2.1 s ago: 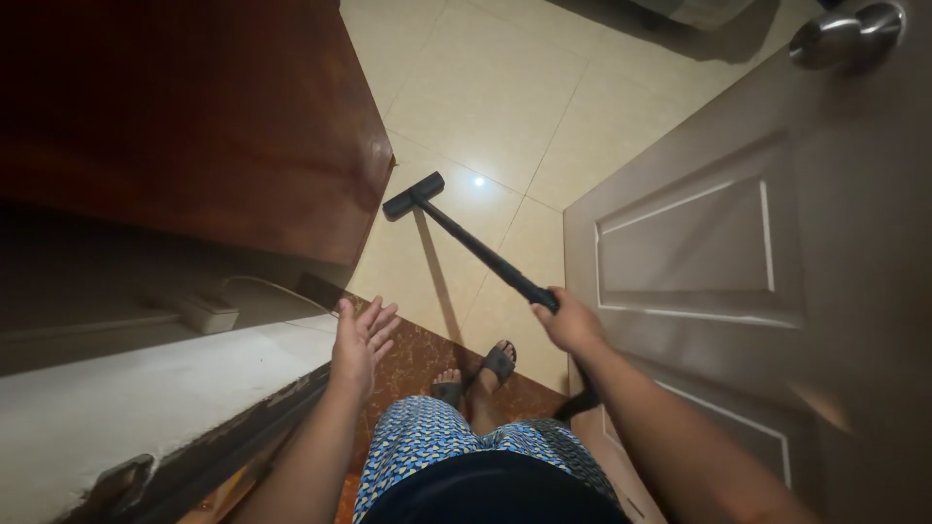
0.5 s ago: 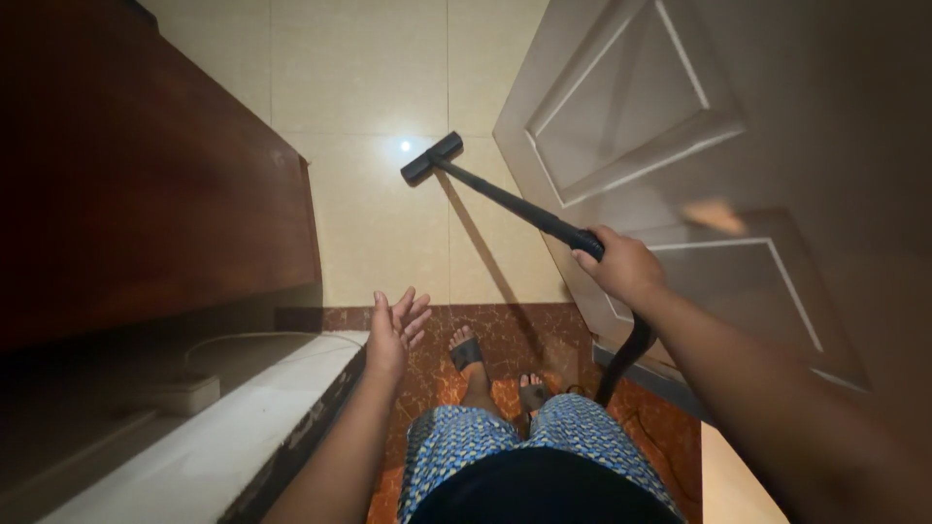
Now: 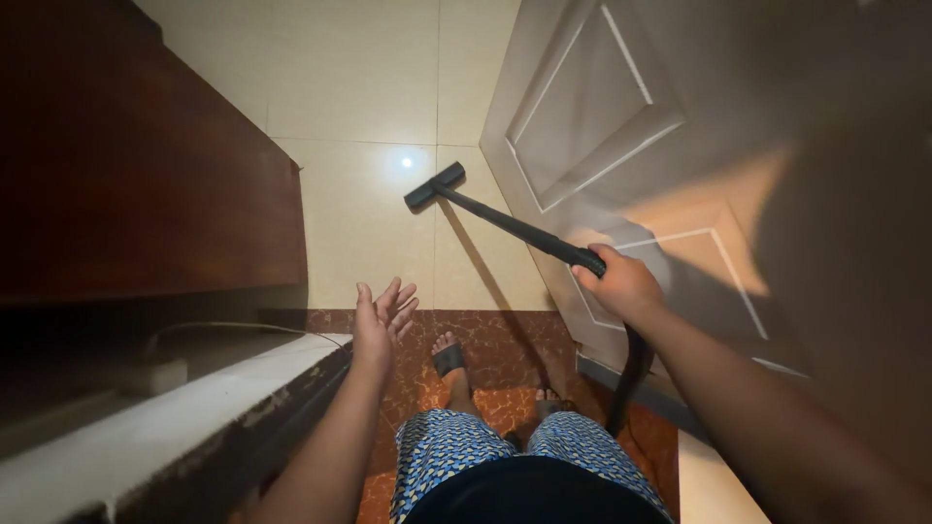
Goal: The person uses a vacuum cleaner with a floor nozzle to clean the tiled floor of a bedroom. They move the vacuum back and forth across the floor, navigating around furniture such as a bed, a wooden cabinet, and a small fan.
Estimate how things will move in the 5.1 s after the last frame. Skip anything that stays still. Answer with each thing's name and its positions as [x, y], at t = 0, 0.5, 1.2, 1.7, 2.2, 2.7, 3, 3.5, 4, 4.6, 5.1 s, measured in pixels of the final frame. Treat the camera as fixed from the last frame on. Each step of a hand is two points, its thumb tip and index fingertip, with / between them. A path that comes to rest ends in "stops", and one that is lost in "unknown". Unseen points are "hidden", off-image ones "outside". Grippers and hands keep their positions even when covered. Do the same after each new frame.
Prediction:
black vacuum wand with floor nozzle and hose: [520, 230] [557, 262] [562, 256] [564, 257] [551, 287] [533, 399] [516, 432] [499, 483] [547, 453] [611, 438] [652, 471]
left hand: [360, 287]/[398, 280] [389, 367]/[425, 330] [409, 513]/[431, 443] outside/[415, 470] outside/[420, 467] outside/[434, 491] outside/[448, 522] outside outside outside outside
right hand: [575, 270]/[592, 247] [611, 298]/[622, 273] [618, 291]/[623, 258] [618, 270]/[621, 239] [608, 321]/[612, 284] [610, 460]/[594, 414] [590, 497]/[572, 447] [585, 523]/[562, 474] [638, 488]/[640, 448] [680, 503]/[688, 468] outside/[740, 514]

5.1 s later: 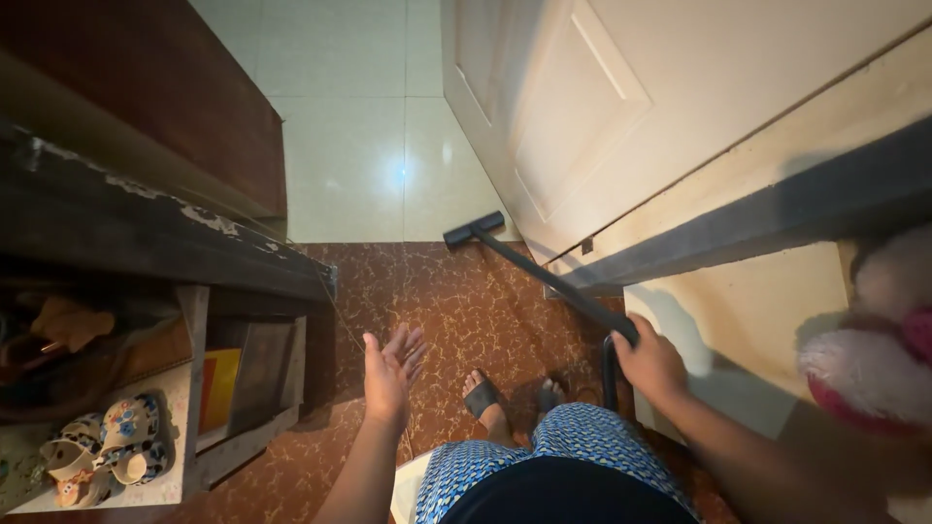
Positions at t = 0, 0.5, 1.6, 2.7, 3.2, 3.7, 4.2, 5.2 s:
black vacuum wand with floor nozzle and hose: [548, 278] [549, 275] [615, 402] [616, 453] outside outside outside outside
left hand: [367, 336]/[406, 327] [400, 351]/[433, 342] [496, 523]/[523, 487] outside outside outside outside outside
right hand: [614, 337]/[628, 313] [611, 338]/[623, 311] [690, 484]/[693, 449] [656, 517]/[666, 507] outside outside outside outside/[455, 486]

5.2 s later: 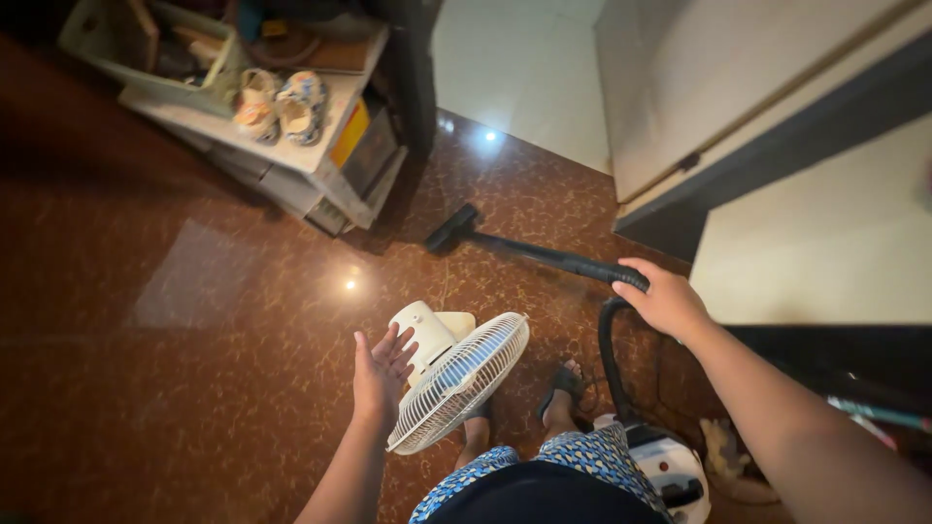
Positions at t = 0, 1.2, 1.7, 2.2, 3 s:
black vacuum wand with floor nozzle and hose: [546, 256] [694, 405] [714, 361] [671, 458] [638, 454]
left hand: [358, 334]/[398, 325] [506, 322]/[527, 330] [534, 366]/[554, 367] [508, 469]/[533, 454] [518, 516]/[542, 492]
right hand: [616, 288]/[622, 263] [745, 501]/[766, 499] [730, 424]/[747, 420] outside outside/[697, 505]

